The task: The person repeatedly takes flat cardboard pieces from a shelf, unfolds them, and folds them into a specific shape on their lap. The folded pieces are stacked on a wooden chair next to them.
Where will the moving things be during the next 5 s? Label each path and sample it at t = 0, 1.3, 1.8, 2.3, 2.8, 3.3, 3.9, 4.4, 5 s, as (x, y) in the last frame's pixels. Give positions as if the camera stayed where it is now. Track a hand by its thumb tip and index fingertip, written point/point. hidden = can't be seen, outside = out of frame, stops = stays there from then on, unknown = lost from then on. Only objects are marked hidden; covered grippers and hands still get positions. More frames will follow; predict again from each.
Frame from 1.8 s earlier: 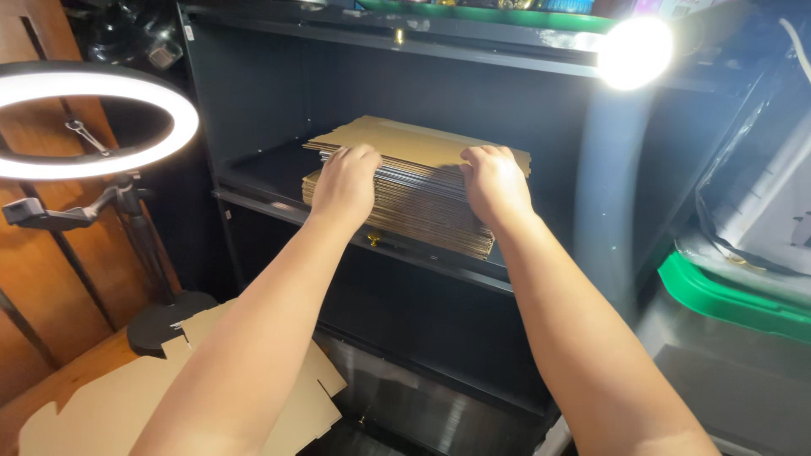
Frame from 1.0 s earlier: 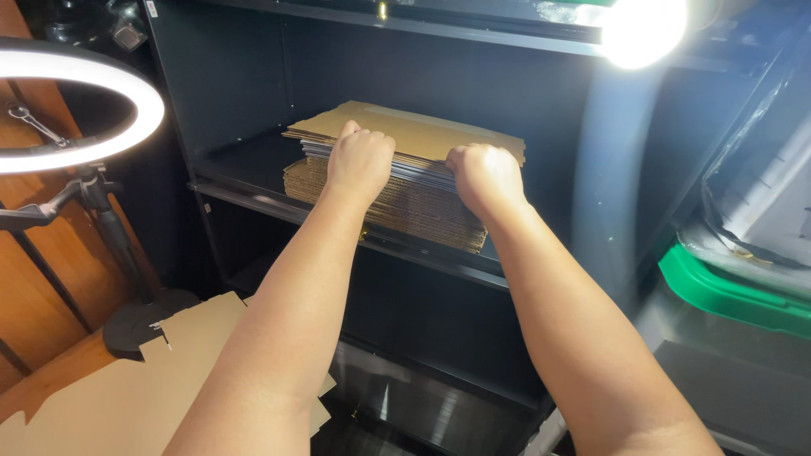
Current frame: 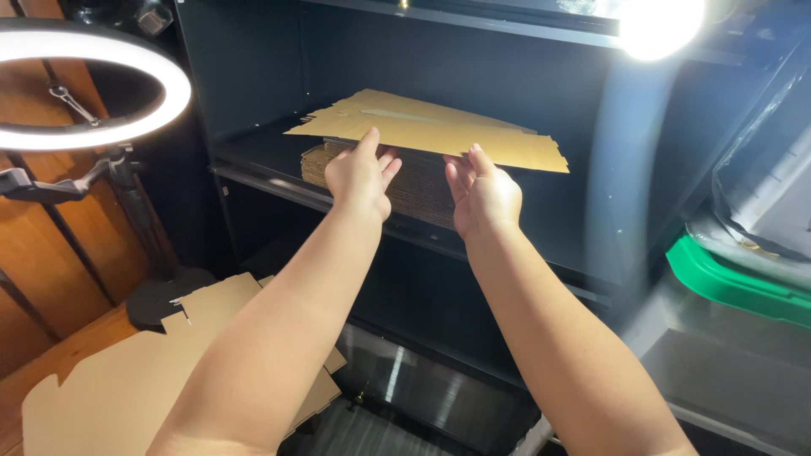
brown die-cut cardboard box blank: (431, 137) (249, 281) (215, 328) (182, 374) (217, 395) (148, 370) (186, 346) (204, 365) (204, 379)
left hand: (375, 124)/(359, 148) (199, 335)/(190, 334) (199, 382)/(187, 378) (59, 437)/(101, 408) (113, 418)/(122, 416) (128, 388)/(135, 384) (9, 396)/(8, 394) (37, 414)/(32, 415) (51, 454)/(39, 444)
right hand: (475, 146)/(475, 159) (314, 327)/(325, 333) (255, 367)/(264, 367) (265, 327)/(261, 326) (273, 339)/(280, 323) (221, 393)/(213, 374) (313, 284)/(303, 272) (330, 315)/(326, 304) (332, 336)/(327, 329)

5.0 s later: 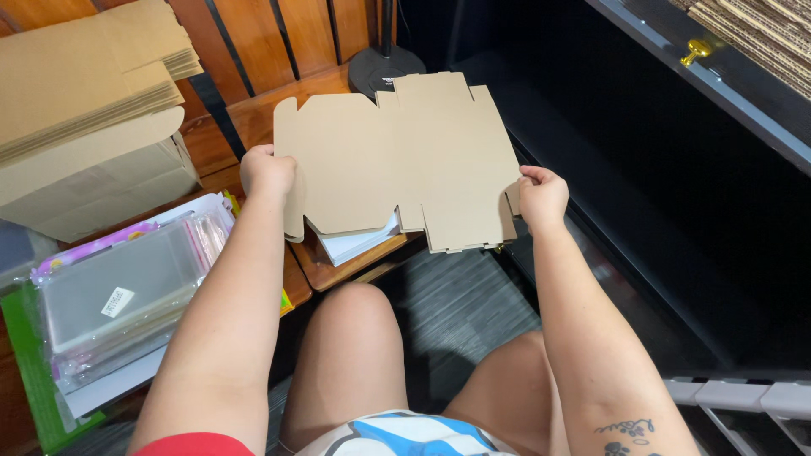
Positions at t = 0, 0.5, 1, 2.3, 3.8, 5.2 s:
left hand: (291, 166)/(284, 154) (293, 173)/(281, 159) (299, 174)/(282, 166) (388, 184)/(385, 187) (383, 176)/(382, 174) (384, 176)/(383, 175)
right hand: (522, 179)/(520, 170) (511, 183)/(518, 177) (504, 184)/(517, 177) (434, 194)/(431, 186) stops

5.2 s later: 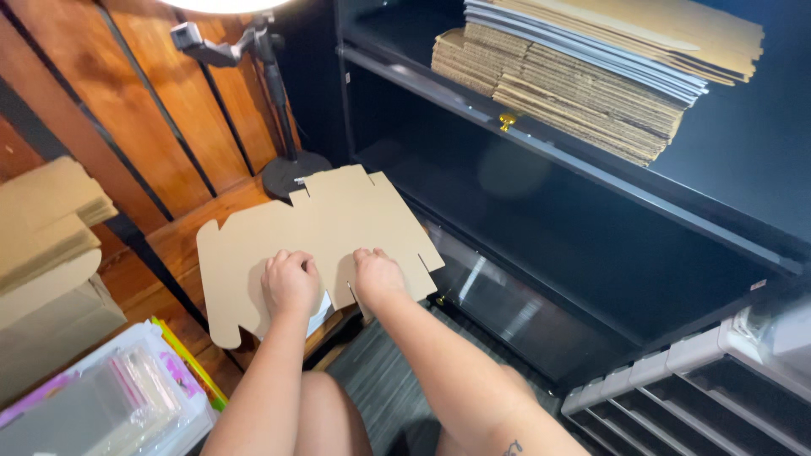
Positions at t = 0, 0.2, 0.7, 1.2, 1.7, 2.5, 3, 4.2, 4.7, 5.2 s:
brown die-cut cardboard box blank: (321, 247) (322, 237) (339, 237) stops
brown die-cut cardboard box blank: (627, 23) (627, 23) (627, 23) outside outside outside outside outside outside (480, 85)
left hand: (310, 263)/(309, 263) (312, 254)/(311, 259) (378, 164)/(373, 164) (559, 12)/(550, 25) (583, 20)/(577, 31) (578, 25)/(580, 26) outside outside (489, 0)/outside (352, 81)/(354, 70)
right hand: (361, 264)/(357, 261) (362, 259)/(357, 258) (452, 167)/(450, 160) (669, 36)/(689, 20) (649, 38)/(666, 24) (669, 21)/(672, 41) (712, 3)/outside (804, 2)/(739, 28) (755, 12)/(721, 30) (584, 109)/(591, 98)

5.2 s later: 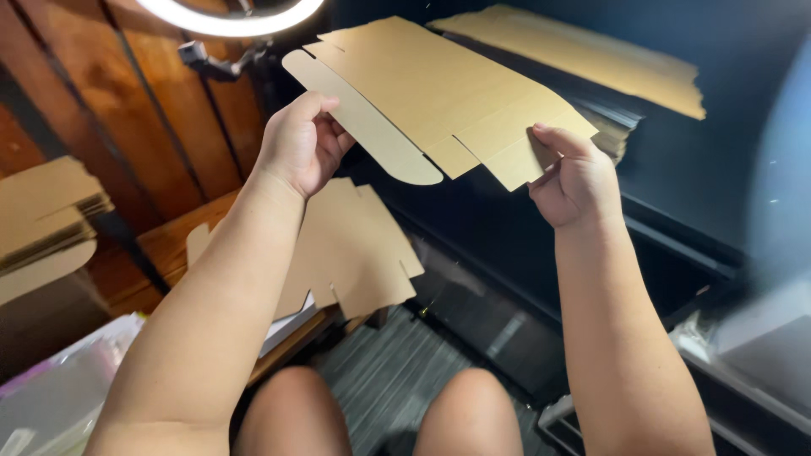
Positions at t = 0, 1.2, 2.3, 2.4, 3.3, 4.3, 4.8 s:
brown die-cut cardboard box blank: (433, 101) (314, 216) (305, 240) (306, 244) (304, 256) stops
left hand: (336, 98)/(339, 89) (266, 224)/(265, 210) (197, 243)/(195, 240) (201, 249)/(199, 246) (178, 272)/(167, 275) (176, 263)/(178, 266) (290, 274)/(285, 263)
right hand: (537, 130)/(543, 121) (310, 252)/(313, 225) (400, 229)/(405, 217) (400, 234)/(405, 223) (396, 251)/(407, 242) (396, 251)/(407, 240) (350, 274)/(347, 266)

